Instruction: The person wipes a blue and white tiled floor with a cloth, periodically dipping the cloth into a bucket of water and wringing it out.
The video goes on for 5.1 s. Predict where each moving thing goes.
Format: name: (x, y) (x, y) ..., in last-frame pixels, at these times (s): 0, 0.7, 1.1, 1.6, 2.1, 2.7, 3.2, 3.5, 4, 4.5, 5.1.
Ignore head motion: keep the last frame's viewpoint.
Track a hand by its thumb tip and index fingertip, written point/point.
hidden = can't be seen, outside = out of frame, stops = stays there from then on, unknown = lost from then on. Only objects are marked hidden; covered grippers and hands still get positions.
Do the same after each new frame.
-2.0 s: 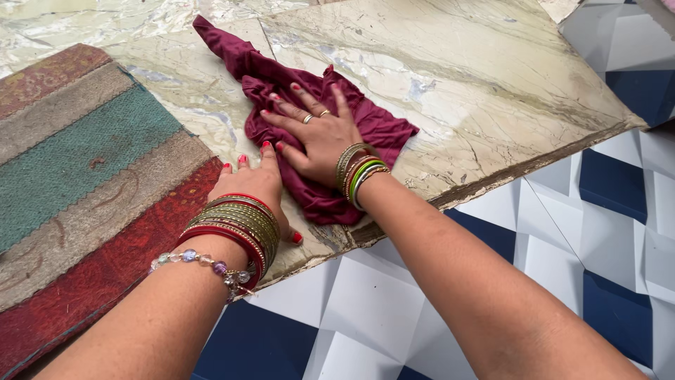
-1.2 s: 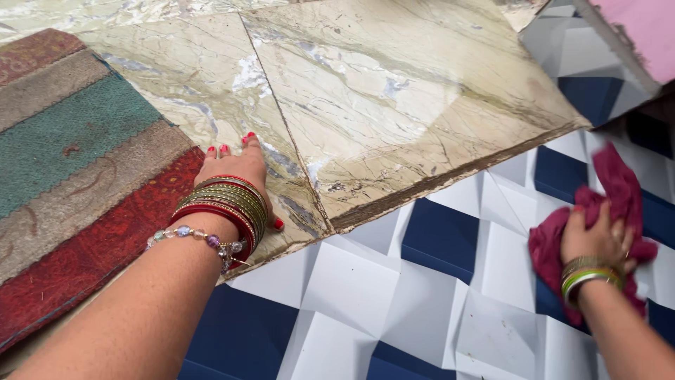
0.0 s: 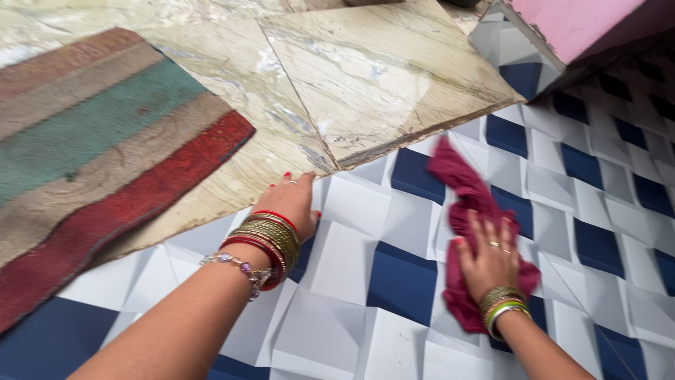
maroon cloth: (480, 234) (318, 316) (347, 287) (402, 257) (615, 263) (440, 167) (575, 177) (566, 214) (344, 280) (399, 362) (497, 248)
left hand: (315, 213)/(309, 171) (334, 188)/(326, 155) (331, 167)/(316, 138) (363, 197)/(344, 175) (419, 230)/(413, 175) (419, 233)/(401, 160) (418, 234)/(402, 162) (413, 230)/(407, 170) (303, 280)/(280, 235) (326, 323)/(300, 273) outside
right hand: (457, 240)/(473, 211) (268, 301)/(274, 268) (398, 263)/(415, 223) (367, 242)/(374, 208) (602, 230)/(634, 232) (416, 182)/(411, 148) (556, 162)/(572, 150) (534, 187)/(562, 180) (305, 329)/(303, 269) outside/(353, 351) (458, 229)/(481, 205)

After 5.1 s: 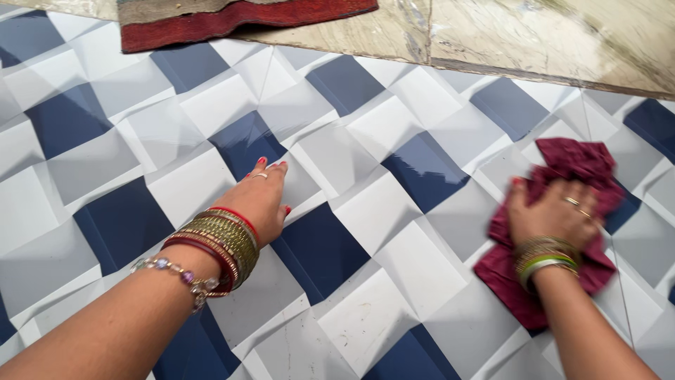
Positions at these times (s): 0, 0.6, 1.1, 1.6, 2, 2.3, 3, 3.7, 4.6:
maroon cloth: (554, 227) (262, 245) (259, 269) (394, 200) (171, 214) outside (364, 285) outside (582, 375)
left hand: (280, 207)/(278, 166) (177, 251)/(173, 203) (141, 274)/(127, 232) (65, 307)/(60, 259) outside outside (10, 332)/(25, 259) (4, 313)/(22, 256) outside/(164, 290)
right hand: (518, 181)/(565, 178) (232, 261)/(211, 235) (269, 222)/(275, 175) (400, 186)/(413, 145) (140, 230)/(155, 170) outside (337, 283)/(379, 260) outside (541, 339)/(609, 350)

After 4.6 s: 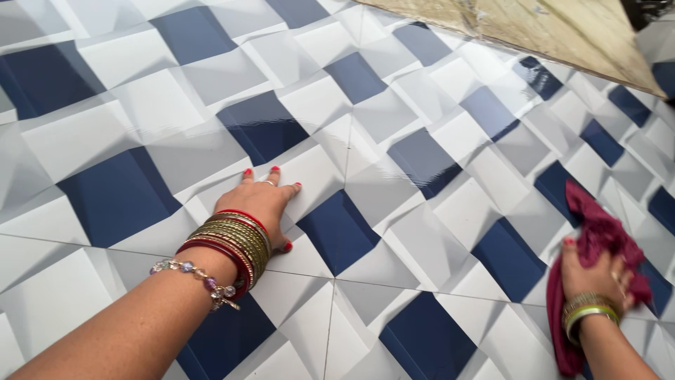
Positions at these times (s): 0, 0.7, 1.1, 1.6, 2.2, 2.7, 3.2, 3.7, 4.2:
maroon cloth: (593, 264) (257, 218) outside outside hidden hidden hidden outside outside
left hand: (287, 251)/(300, 183) (200, 289)/(212, 205) outside outside unknown
right hand: (566, 240)/(608, 248) (237, 272)/(225, 228) outside/(39, 366) outside unknown

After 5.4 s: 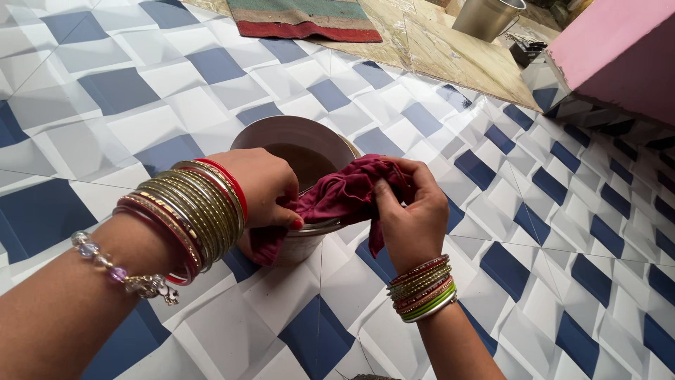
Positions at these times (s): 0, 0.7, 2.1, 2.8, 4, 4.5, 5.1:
maroon cloth: (337, 198) (279, 188) (325, 174) (283, 164) (283, 197) (287, 175) (292, 146)
left hand: (297, 229)/(287, 206) (262, 177)/(262, 170) (287, 182)/(279, 159) (248, 151)/(259, 127) (308, 202)/(288, 155) (289, 200)/(280, 137) (304, 187)/(287, 161)
right hand: (380, 180)/(383, 165) (282, 201)/(276, 186) (376, 162)/(398, 135) (278, 187)/(316, 147) (297, 158)/(284, 131) (303, 183)/(298, 153) (296, 166)/(292, 120)

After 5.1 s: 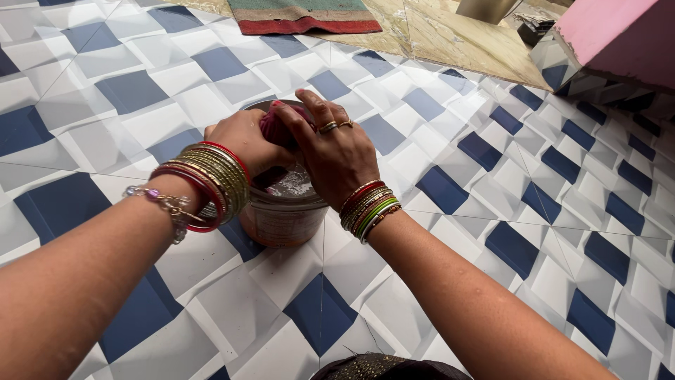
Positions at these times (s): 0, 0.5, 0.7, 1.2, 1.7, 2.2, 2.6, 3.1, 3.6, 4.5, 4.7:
maroon cloth: (283, 127) (285, 139) (286, 143) (288, 154) (291, 130) (290, 106) (285, 107) (272, 124) (272, 125) (390, 137) (422, 169)
left hand: (297, 166)/(281, 144) (291, 192)/(289, 166) (292, 177)/(284, 157) (280, 172)/(277, 160) (286, 145)/(259, 125) (319, 106)/(269, 105) (310, 117)/(254, 113) (290, 131)/(260, 135) (289, 127)/(261, 139) (410, 150)/(367, 97) (444, 178)/(399, 128)
right hand: (286, 145)/(276, 98) (296, 141)/(285, 123) (296, 145)/(290, 127) (298, 172)/(301, 152) (295, 161)/(329, 104) (297, 154)/(305, 141) (258, 168)/(309, 101) (256, 157)/(288, 152) (256, 157)/(289, 151) (376, 174)/(395, 155) (445, 203)/(444, 191)

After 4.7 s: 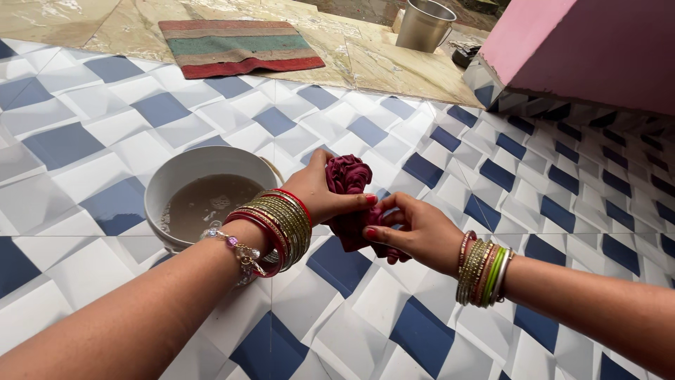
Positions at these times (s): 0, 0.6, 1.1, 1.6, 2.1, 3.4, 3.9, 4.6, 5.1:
maroon cloth: (351, 198) (410, 232) (432, 249) (441, 250) (458, 241) (478, 253) (596, 319) (494, 195) (562, 224)
left hand: (369, 206)/(330, 161) (384, 220)/(385, 204) (420, 228)/(428, 222) (429, 244)/(417, 221) (473, 206)/(450, 212) (446, 223)/(445, 213) (455, 210)/(451, 191) (456, 213)/(451, 170) (453, 214)/(446, 176)
right hand: (372, 230)/(375, 218) (457, 222)/(451, 223) (435, 253)/(432, 235) (453, 263)/(450, 242) (471, 239)/(474, 222) (448, 267)/(438, 241) (575, 298)/(595, 291) (462, 181)/(471, 171) (547, 204)/(562, 201)

